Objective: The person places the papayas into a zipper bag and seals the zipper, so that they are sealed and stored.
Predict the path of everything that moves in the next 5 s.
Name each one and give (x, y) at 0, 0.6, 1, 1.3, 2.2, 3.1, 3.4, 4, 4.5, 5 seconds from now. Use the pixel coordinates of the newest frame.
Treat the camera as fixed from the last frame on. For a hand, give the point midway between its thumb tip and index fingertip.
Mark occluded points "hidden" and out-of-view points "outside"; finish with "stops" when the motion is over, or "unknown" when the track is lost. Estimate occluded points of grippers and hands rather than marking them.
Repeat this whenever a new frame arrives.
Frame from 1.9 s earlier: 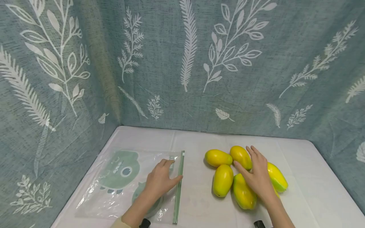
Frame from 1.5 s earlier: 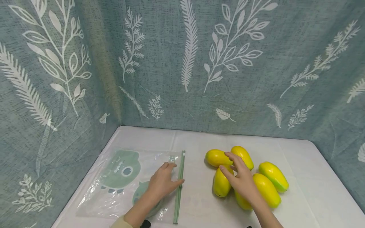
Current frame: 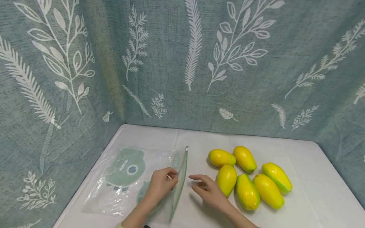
clear zipper bag with green print: (138, 182) (141, 181) (144, 179) (148, 172) (149, 169) (149, 169) stops
left hand: (170, 174) (170, 172) (168, 165) (164, 156) (166, 154) (167, 154) (166, 153) stops
right hand: (183, 178) (177, 178) (180, 178) (183, 178) (187, 173) (245, 159) (265, 163) (275, 173) (273, 175) (273, 176)

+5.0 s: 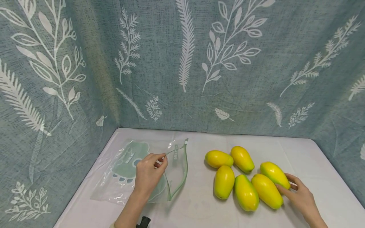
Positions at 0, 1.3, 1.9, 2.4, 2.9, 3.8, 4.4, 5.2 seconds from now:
clear zipper bag with green print: (143, 172) (142, 171) (142, 171) (142, 170) (144, 169) (149, 168) (150, 161) (149, 162)
yellow papaya with green stripe: (275, 176) (258, 162) (220, 164) (194, 163) (180, 159) (147, 168) stops
left hand: (159, 155) (157, 155) (156, 153) (156, 151) (156, 150) (147, 141) (143, 135) (141, 135)
right hand: (271, 175) (254, 162) (219, 162) (195, 161) (182, 155) (198, 159) (233, 158) (272, 179)

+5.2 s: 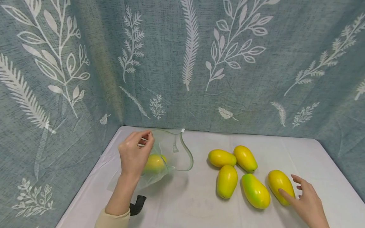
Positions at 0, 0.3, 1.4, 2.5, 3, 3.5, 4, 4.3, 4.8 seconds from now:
yellow papaya: (281, 187) (280, 186) (283, 181) (242, 160) (220, 158) (202, 159) (192, 162) (155, 167) (155, 167)
left hand: (145, 133) (146, 135) (150, 139) (151, 140) (153, 140) stops
right hand: (275, 179) (273, 183) (279, 178) (240, 157) (219, 156) (201, 157) (189, 159) (179, 161) (195, 166)

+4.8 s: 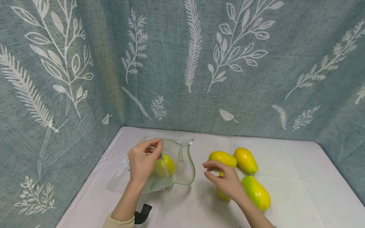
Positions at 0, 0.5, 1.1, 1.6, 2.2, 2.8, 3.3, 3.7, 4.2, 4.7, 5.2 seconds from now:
yellow papaya with green tip: (257, 193) (257, 193) (257, 193) (255, 193) (255, 192) (255, 190) (256, 188) (255, 184) (246, 175) (233, 168) (221, 165)
left hand: (156, 141) (153, 140) (150, 138) (148, 138) (146, 137) (147, 138) (147, 138) (149, 139) stops
right hand: (196, 167) (224, 167) (246, 180) (245, 187) (246, 192) (248, 192) (249, 189) (248, 184) (240, 176) (229, 170) (216, 166)

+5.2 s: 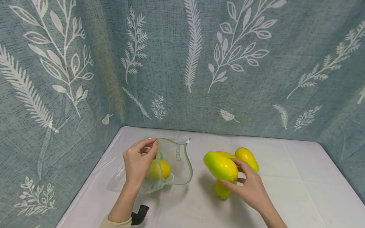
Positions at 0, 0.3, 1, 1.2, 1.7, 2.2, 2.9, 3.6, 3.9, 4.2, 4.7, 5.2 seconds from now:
yellow papaya with green tip: (221, 167) (212, 165) (189, 163) (184, 160) (175, 172) stops
left hand: (151, 141) (152, 141) (151, 139) (150, 138) (146, 134) (147, 135) (149, 140) (151, 143) stops
right hand: (217, 167) (208, 167) (187, 162) (182, 160) (178, 158) (202, 163) (222, 171) (221, 174) (223, 179) (223, 182) (220, 178) (216, 180)

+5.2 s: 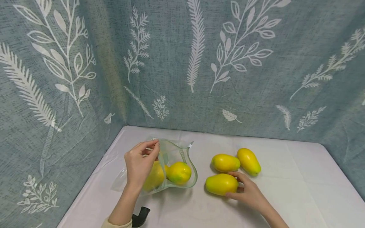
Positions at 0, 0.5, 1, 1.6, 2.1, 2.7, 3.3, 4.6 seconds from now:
yellow papaya: (222, 184) (222, 184) (220, 176) (211, 173) (203, 172) (195, 171) (184, 165) (170, 160)
left hand: (153, 143) (154, 143) (154, 143) (155, 143) stops
right hand: (218, 180) (217, 182) (218, 173) (208, 170) (201, 169) (193, 168) (182, 163) (214, 164)

